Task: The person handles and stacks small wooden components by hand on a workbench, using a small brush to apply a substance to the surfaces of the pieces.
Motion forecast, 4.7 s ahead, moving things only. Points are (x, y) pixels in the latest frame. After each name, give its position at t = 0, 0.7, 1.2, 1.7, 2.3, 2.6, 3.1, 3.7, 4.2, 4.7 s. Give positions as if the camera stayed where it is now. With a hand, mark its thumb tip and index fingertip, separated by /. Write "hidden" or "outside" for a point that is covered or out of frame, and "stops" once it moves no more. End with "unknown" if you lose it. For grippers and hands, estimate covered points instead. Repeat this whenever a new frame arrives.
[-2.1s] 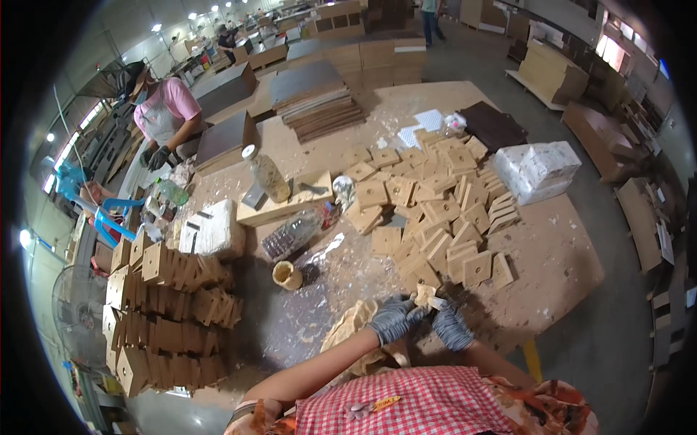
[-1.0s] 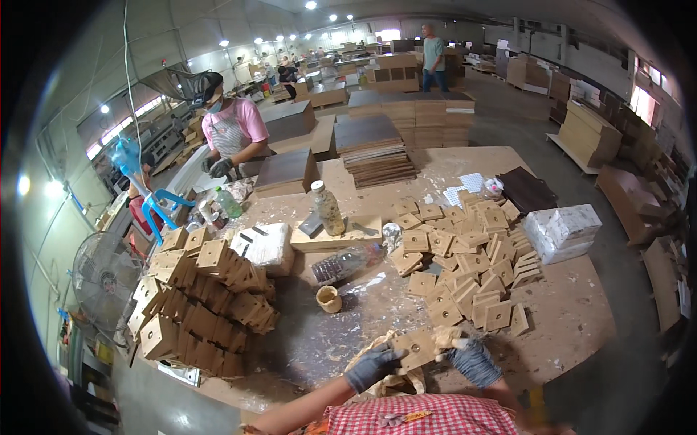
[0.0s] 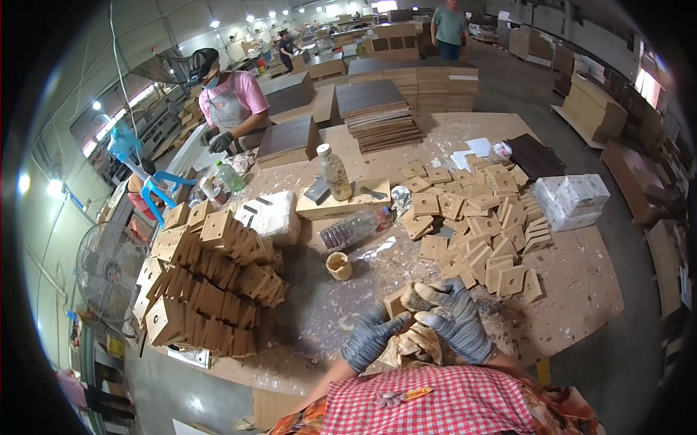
small stained applicator rag: (414, 297) (402, 304) (432, 283) (434, 282) (427, 296) (399, 320) (448, 285) (424, 307) (422, 296) (404, 303)
square drilled wooden pieces: (399, 306) (396, 310) (400, 310) (404, 306) (392, 294) (391, 291) (395, 300) (389, 298) (406, 313) (396, 314)
left hand: (404, 316)/(406, 307) (404, 320)/(406, 313) (394, 322)/(396, 311) (394, 318)/(396, 304) (380, 296)/(391, 292) (376, 297)/(386, 295) (386, 302)/(392, 300) (385, 311)/(385, 302) (403, 316)/(399, 305) (400, 321)/(398, 313)
right hand: (419, 319)/(421, 290) (407, 325)/(405, 294) (434, 303)/(437, 280) (432, 302)/(431, 277) (427, 318)/(432, 293) (404, 342)/(400, 315) (447, 304)/(452, 279) (431, 322)/(429, 298) (429, 315)/(429, 291) (406, 324)/(401, 299)

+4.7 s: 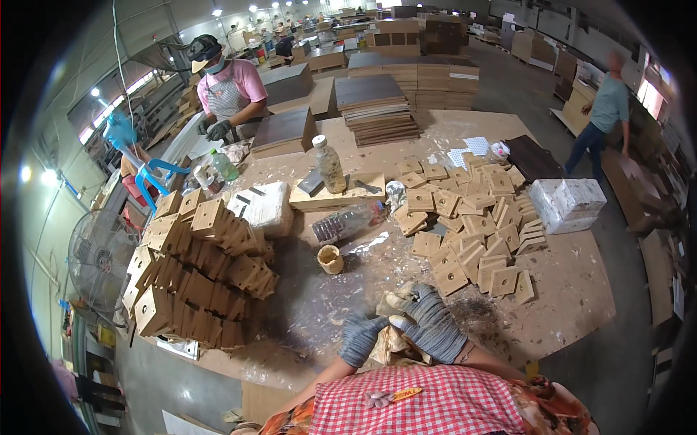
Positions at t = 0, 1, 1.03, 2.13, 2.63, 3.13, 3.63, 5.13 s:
large beige wiping cloth: (394, 346) (400, 329) (403, 326) (405, 320) (399, 322) (386, 309) (381, 316) (425, 332)
square drilled wooden pieces: (388, 310) (370, 302) (368, 302) (377, 313) (374, 310) (366, 314) (376, 323) (401, 315)
left hand: (391, 318)/(390, 309) (367, 312)/(368, 305) (365, 313)/(367, 306) (375, 321)/(375, 314) (374, 324)/(374, 314) (380, 332)/(382, 326) (382, 334)/(385, 327) (376, 317)/(383, 301)
right hand: (398, 321)/(393, 296) (411, 330)/(415, 320) (411, 325)/(415, 316) (403, 311)/(408, 306) (396, 319)/(400, 312) (387, 321)/(389, 313) (387, 316)/(388, 309) (415, 327)/(420, 310)

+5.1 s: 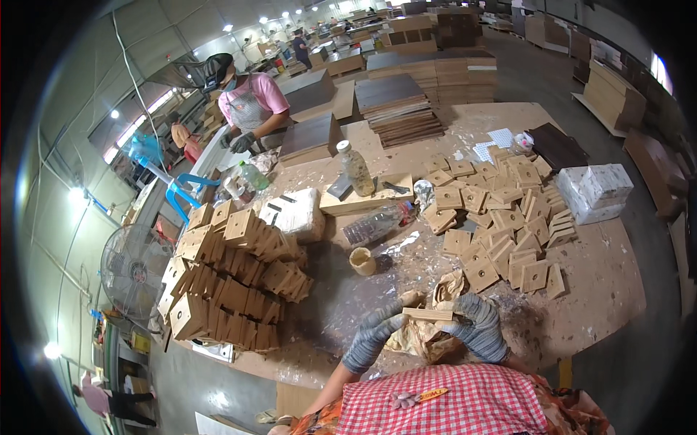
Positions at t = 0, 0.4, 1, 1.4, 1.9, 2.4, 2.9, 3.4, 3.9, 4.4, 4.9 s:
small stained applicator rag: hidden hidden (482, 303) (457, 291) (436, 296) (402, 307) (401, 312) (433, 282) (423, 311) (430, 322) (418, 326)
square drilled wooden pieces: (428, 315) (435, 305) (401, 311) (408, 317) (411, 326) (403, 325) (406, 323) (408, 322) (390, 308) (389, 308) (396, 302)
left hand: (403, 318)/(410, 302) (402, 309)/(409, 293) (372, 303)/(400, 299) (381, 304)/(411, 304) (374, 298)/(420, 304) (414, 339)/(424, 320) unknown
right hand: (441, 327)/(447, 310) (444, 324)/(449, 306) (479, 313)/(485, 295) (475, 290)/(469, 286) (455, 293)/(446, 289) (418, 322)/(407, 302) (420, 324)/(405, 309) (446, 299)/(436, 280) (440, 323)/(427, 312) (445, 331)/(433, 320) (433, 337)/(420, 329)

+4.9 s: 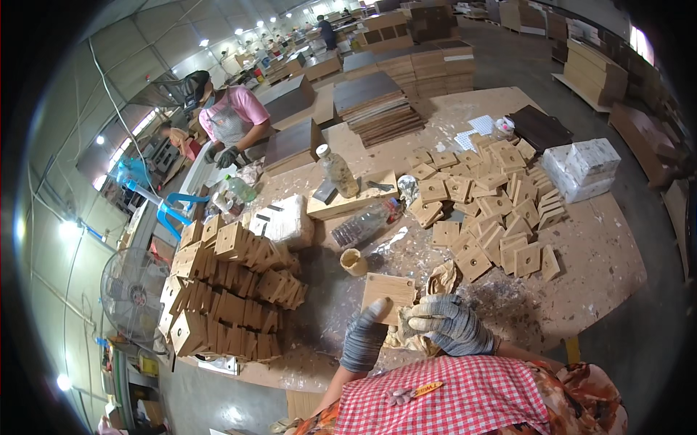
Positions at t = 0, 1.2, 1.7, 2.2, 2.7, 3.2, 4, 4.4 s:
small stained applicator rag: (412, 321) (401, 318) (445, 276) (464, 287) (480, 297) hidden hidden hidden
large beige wiping cloth: (419, 333) (419, 333) (419, 333) (424, 318) (416, 291) (420, 296) (431, 294) (418, 309)
square drilled wooden pieces: (388, 298) (391, 285) (385, 292) (380, 309) (386, 306) (401, 314) (417, 324) (416, 332)
left hand: (378, 303)/(387, 297) (383, 299)/(392, 293) (378, 302)/(380, 293) (378, 313)/(380, 306) (387, 311)/(391, 304) (393, 316)/(395, 308) (407, 325)/(410, 316) (417, 327)/(417, 321)
right hand: (429, 330)/(413, 323) (415, 334)/(396, 324) (454, 288)/(449, 275) (440, 313)/(448, 300) (412, 320)/(411, 313) (427, 303)/(427, 293) (438, 296)/(441, 274) (416, 317)/(415, 306)

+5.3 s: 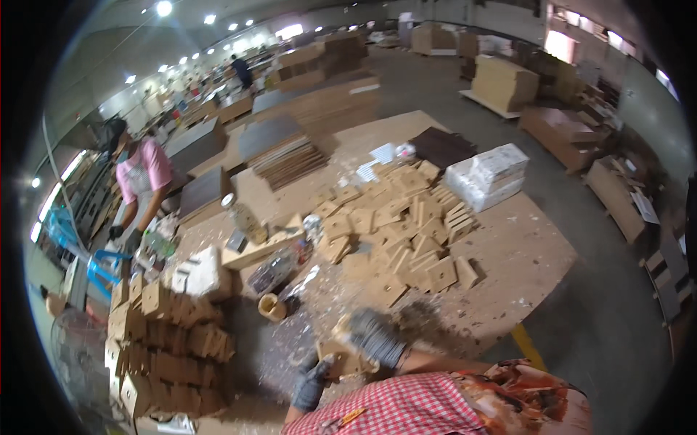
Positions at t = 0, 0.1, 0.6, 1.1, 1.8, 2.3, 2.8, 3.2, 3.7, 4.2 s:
small stained applicator rag: hidden hidden hidden hidden (395, 316) (401, 318) (406, 320) (408, 320) (413, 316) (409, 306)
large beige wiping cloth: (351, 332) (358, 329) (340, 344) (338, 337) (368, 345) stops
square drilled wooden pieces: (339, 356) (339, 355) (345, 358) (335, 361) (249, 343) (215, 341) hidden hidden hidden hidden
left hand: (335, 356)/(338, 352) (332, 355)/(335, 349) (339, 355)/(338, 341) (326, 368)/(336, 349) (252, 346)/(242, 337) (221, 336)/(199, 328) (296, 356)/(300, 362) (342, 331)/(332, 308) (387, 297)/(385, 275) (388, 300)/(384, 282)
right hand: (353, 332)/(353, 325) (364, 317)/(363, 309) (345, 348)/(343, 339) (345, 339)/(341, 331) (392, 310)/(386, 308) (418, 307)/(418, 300) (399, 340)/(401, 317) (406, 328)/(414, 309) (404, 329)/(409, 311) (401, 318)/(404, 301)

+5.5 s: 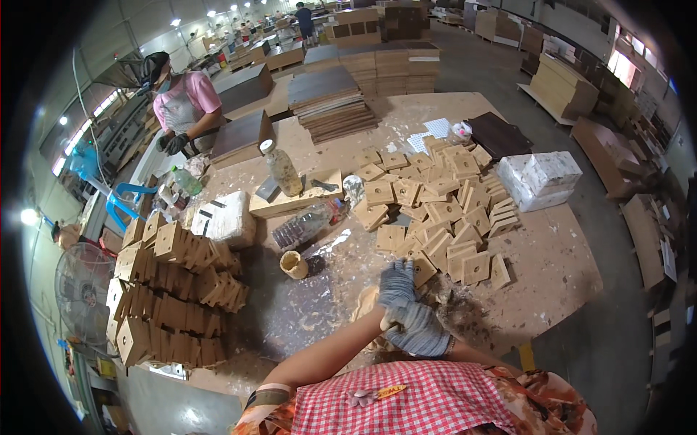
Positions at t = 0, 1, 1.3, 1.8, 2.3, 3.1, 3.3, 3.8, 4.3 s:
small stained applicator rag: hidden (449, 277) (419, 288) (405, 310) (403, 311) (425, 277) (405, 283) (381, 304) (372, 305)
square drilled wooden pieces: (420, 270) (405, 290) (356, 320) (364, 324) (371, 318) (378, 321) (376, 320) (367, 321) (360, 318)
left hand: (422, 286)/(410, 256) (397, 285)/(392, 280) (349, 314)/(358, 311) (357, 318)/(368, 315) (356, 312)/(375, 306) (368, 319)/(381, 316) (367, 319)/(378, 310) (372, 326)/(374, 310) (369, 326)/(368, 305)
right hand: (389, 326)/(386, 318) (459, 278)/(455, 273) (431, 291)/(425, 286) (401, 315)/(403, 294) (394, 330)/(402, 297) (436, 281)/(419, 280) (412, 300)/(409, 279) (385, 326)/(382, 297) (376, 324)/(375, 297)

